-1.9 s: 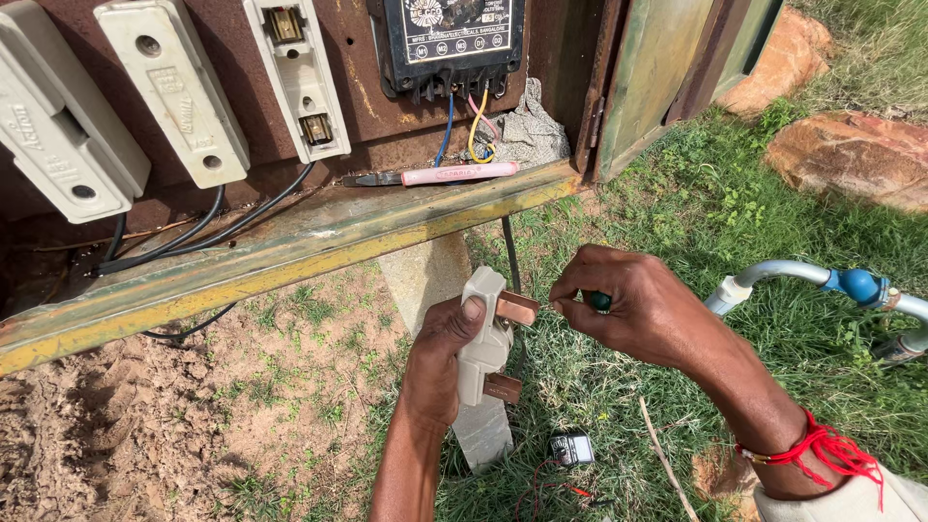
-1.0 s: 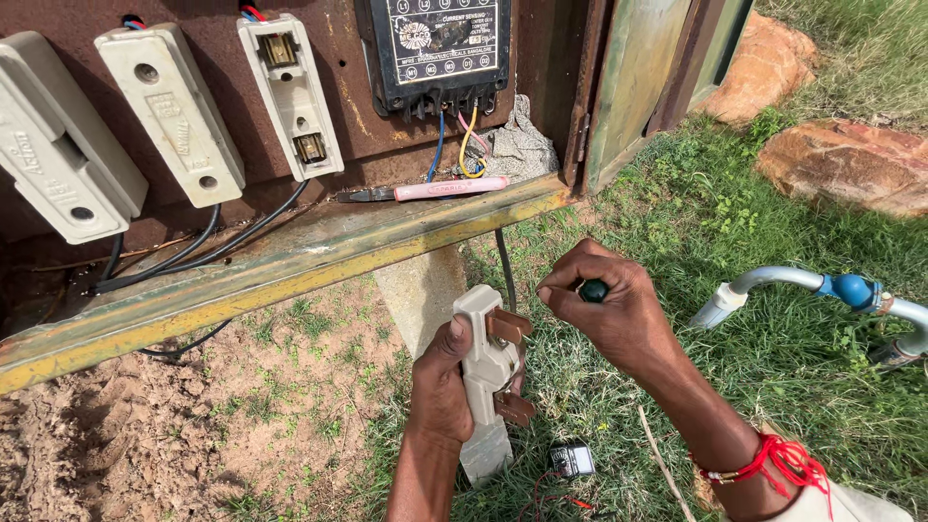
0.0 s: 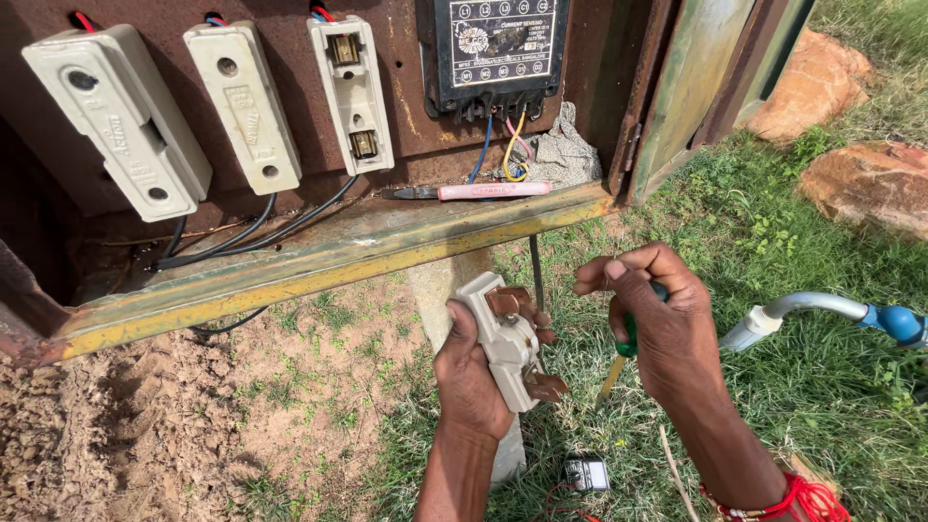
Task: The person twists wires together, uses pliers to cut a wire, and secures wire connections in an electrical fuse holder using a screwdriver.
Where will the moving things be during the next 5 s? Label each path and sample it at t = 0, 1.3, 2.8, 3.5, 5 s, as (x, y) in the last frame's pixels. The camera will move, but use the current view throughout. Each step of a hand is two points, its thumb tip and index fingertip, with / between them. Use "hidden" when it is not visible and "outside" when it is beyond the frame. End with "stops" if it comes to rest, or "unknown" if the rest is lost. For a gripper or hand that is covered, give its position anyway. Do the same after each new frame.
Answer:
white ceramic fuse carrier with copper prongs: (503, 342) (507, 298) (488, 306) (510, 309) (516, 303)
green-handled screwdriver with yellow shaft: (628, 341) (572, 347) (543, 361) (540, 368) (554, 370)
thin fuse wire: hidden (519, 308) (495, 317) (502, 322) (510, 322)
left hand: (449, 301)/(518, 302) (518, 252)/(498, 225) (492, 264)/(469, 286) (517, 266)/(492, 273) (526, 262)/(497, 265)
right hand: (618, 265)/(611, 273) (530, 319)/(531, 311) (502, 331)/(504, 323) (507, 334)/(513, 327) (514, 339)/(518, 329)

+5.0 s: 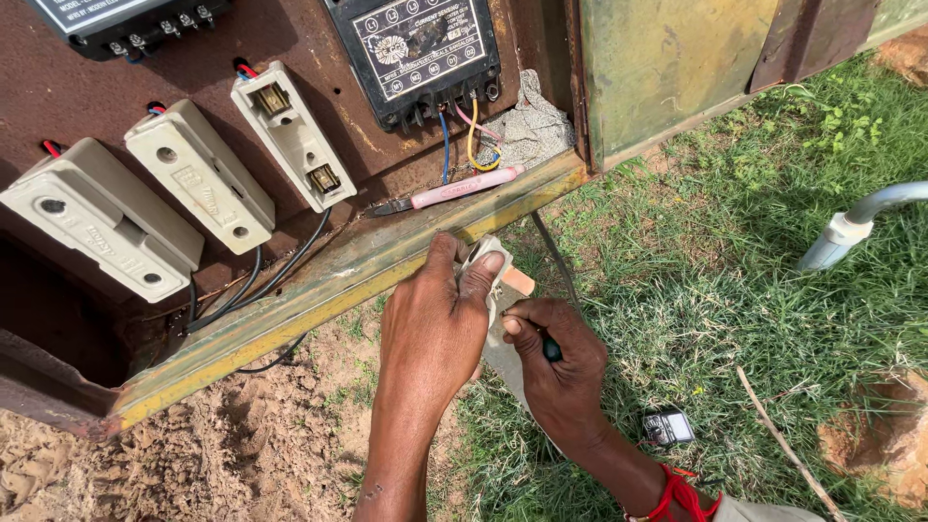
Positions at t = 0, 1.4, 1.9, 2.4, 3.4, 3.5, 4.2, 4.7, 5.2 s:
white ceramic fuse carrier with copper prongs: (494, 294) (514, 289) (524, 290) (524, 288) (499, 293) (498, 296) (496, 292) (495, 286) (502, 279)
green-handled screwdriver with yellow shaft: (551, 349) (563, 344) (563, 354) (565, 354) (584, 354) (583, 354) (571, 349) (656, 240) (631, 151)
thin fuse wire: (500, 310) (515, 304) (522, 309) (523, 304) (539, 313) (539, 313) (505, 284) (506, 280) hidden
left hand: (492, 254)/(473, 260) (512, 255)/(486, 250) (526, 263)/(499, 251) (522, 256)/(506, 255) (536, 298)/(516, 242) (537, 310)/(512, 244) (523, 295)/(496, 248) (529, 299)/(502, 242) (533, 295)/(499, 234)
right hand: (506, 326)/(510, 315) (523, 320)/(516, 314) (521, 329)/(517, 321) (526, 323)/(518, 311) (545, 321)/(544, 307) (544, 322)/(541, 309) (530, 323)/(536, 323) (750, 118)/(708, 157) outside/(714, 25)

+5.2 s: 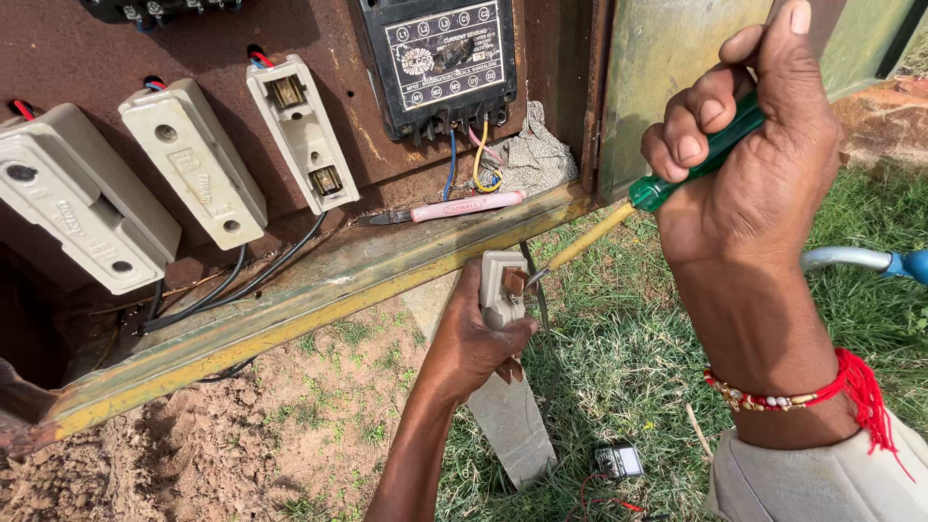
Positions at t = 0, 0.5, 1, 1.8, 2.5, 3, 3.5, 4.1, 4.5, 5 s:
white ceramic fuse carrier with copper prongs: (503, 304) (505, 303) (505, 302) (501, 314) (482, 332) (477, 336) (476, 348) (490, 356) (500, 352) (509, 355)
green-handled screwdriver with yellow shaft: (652, 190) (640, 192) (638, 193) (621, 205) (541, 230) (536, 239) (522, 251) (531, 275) (557, 269) (550, 302)
left hand: (535, 322)/(501, 260) (536, 320)/(510, 264) (533, 323)/(505, 259) (531, 330)/(490, 253) (508, 344)/(481, 295) (501, 350)/(475, 303) (499, 360)/(478, 324) (507, 380)/(499, 324) (515, 376)/(507, 329) (516, 388)/(515, 344)
right hand: (804, 37)/(739, 86) (784, 41)/(715, 92) (765, 41)/(706, 76) (719, 75)/(694, 86) (539, 190)/(544, 148) (527, 209)/(540, 171) (533, 220)/(518, 181) (541, 198)/(532, 236) (598, 158)/(582, 191) (580, 195)/(600, 244)

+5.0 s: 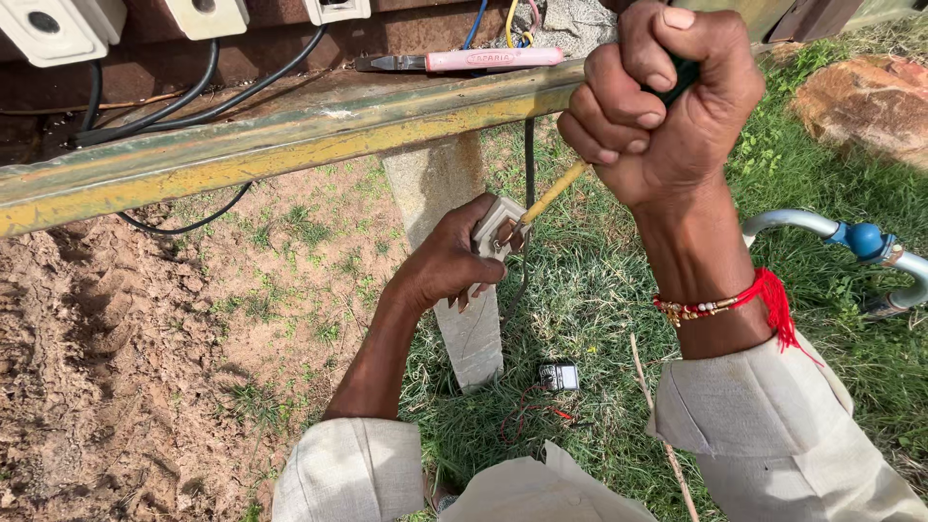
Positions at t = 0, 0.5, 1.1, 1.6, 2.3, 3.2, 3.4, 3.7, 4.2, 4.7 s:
white ceramic fuse carrier with copper prongs: (496, 241) (499, 235) (499, 236) (498, 237) (503, 237) (504, 227) (479, 221) (462, 212) (458, 213) (463, 207)
green-handled screwdriver with yellow shaft: (592, 158) (596, 157) (599, 184) (600, 188) (609, 185) (605, 162) (667, 107) (536, 212) (539, 202) (521, 210)
left hand: (497, 275)/(505, 231) (525, 264)/(514, 226) (529, 253)/(516, 229) (519, 254)/(507, 238) (522, 257)/(518, 234) (524, 248)/(519, 222) (519, 231)/(499, 200) (466, 208)/(457, 163) (465, 215)/(459, 170) (491, 214)/(469, 167)
right hand: (681, 12)/(671, 95) outside/(665, 83) (738, 44)/(682, 131) (707, 64)/(679, 146) (722, 51)/(679, 124) (703, 23)/(667, 90) outside/(708, 27) (498, 234)/(498, 222) (497, 210)/(505, 210) (492, 215)/(487, 201)

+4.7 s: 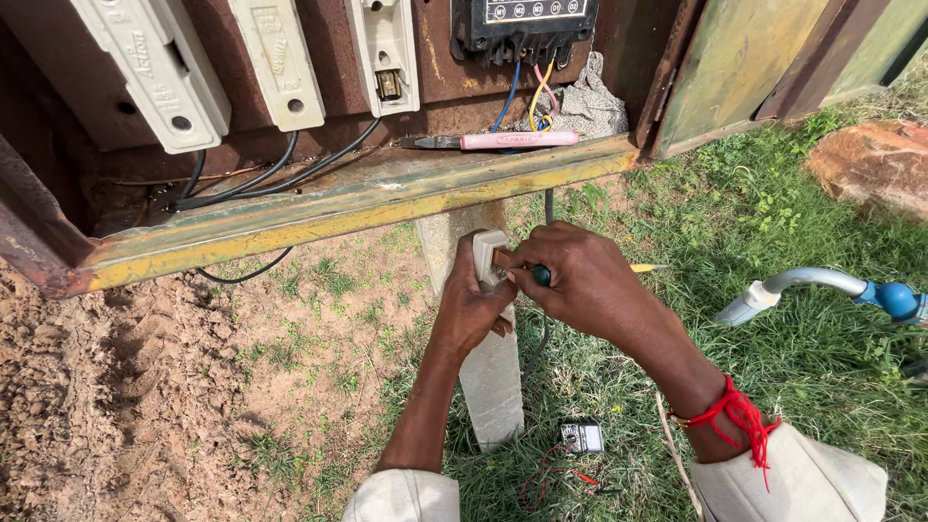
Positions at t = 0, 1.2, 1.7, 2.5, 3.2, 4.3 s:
white ceramic fuse carrier with copper prongs: (490, 270) (495, 293) (495, 296) (487, 296) (457, 282) (502, 307)
green-handled screwdriver with yellow shaft: (544, 274) (543, 264) (538, 277) (523, 314) (529, 313) (579, 281)
thin fuse wire: (505, 273) (500, 273) (499, 272) (492, 281) (487, 299) (532, 276)
left hand: (517, 277)/(496, 234) (489, 283)/(503, 261) (491, 279)/(504, 264) (476, 257)/(494, 261) (427, 260)/(443, 254) (504, 307)/(509, 303)
right hand: (518, 278)/(514, 266) (513, 266)/(519, 262) (520, 271)/(515, 262) (504, 298)/(504, 285) (500, 304)/(504, 307) (536, 275)/(539, 280)

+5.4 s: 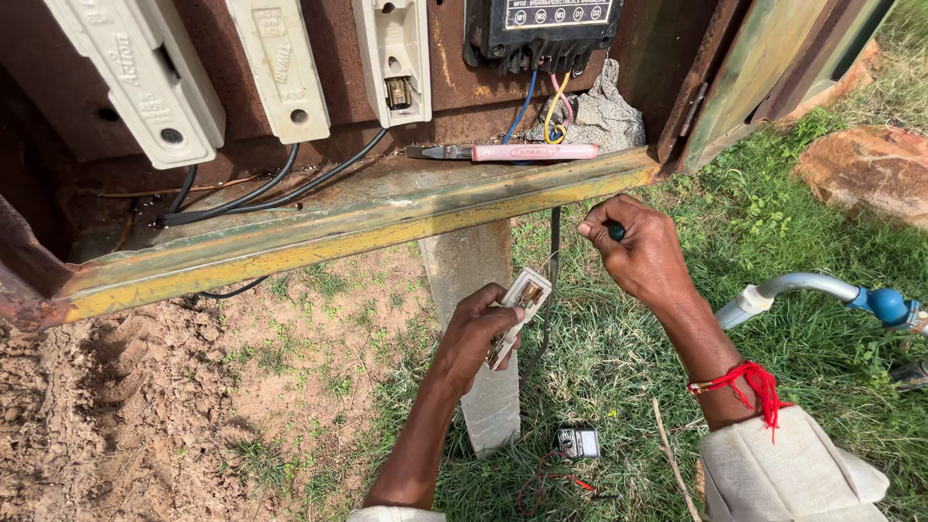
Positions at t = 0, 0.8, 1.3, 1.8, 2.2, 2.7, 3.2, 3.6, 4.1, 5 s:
white ceramic fuse carrier with copper prongs: (518, 315) (525, 321) (525, 322) (514, 323) (499, 320) (503, 320) (528, 326) (533, 327) (531, 327) (525, 325)
green-handled screwdriver with yellow shaft: (615, 232) (656, 249) (645, 254) (615, 256) (614, 264) (615, 255) (630, 256) (640, 254) (633, 242) (646, 241)
thin fuse wire: (560, 252) (565, 303) hidden hidden hidden hidden hidden hidden hidden hidden
left hand: (519, 311)/(521, 309) (528, 328)/(523, 326) (530, 328)/(526, 323) (519, 329)/(516, 324) (504, 329)/(500, 322) (512, 328)/(508, 320) (533, 337)/(532, 329) (539, 335)/(538, 328) (536, 333)/(532, 330) (529, 328)/(528, 322)
right hand: (580, 226)/(592, 228) (757, 142)/(716, 172) (735, 149)/(697, 179) (667, 162)/(637, 213) (626, 218)/(656, 237) (648, 169)/(638, 198) (695, 159)/(679, 213) (756, 144)/(692, 202) (726, 119)/(684, 182) (806, 100)/(719, 188)

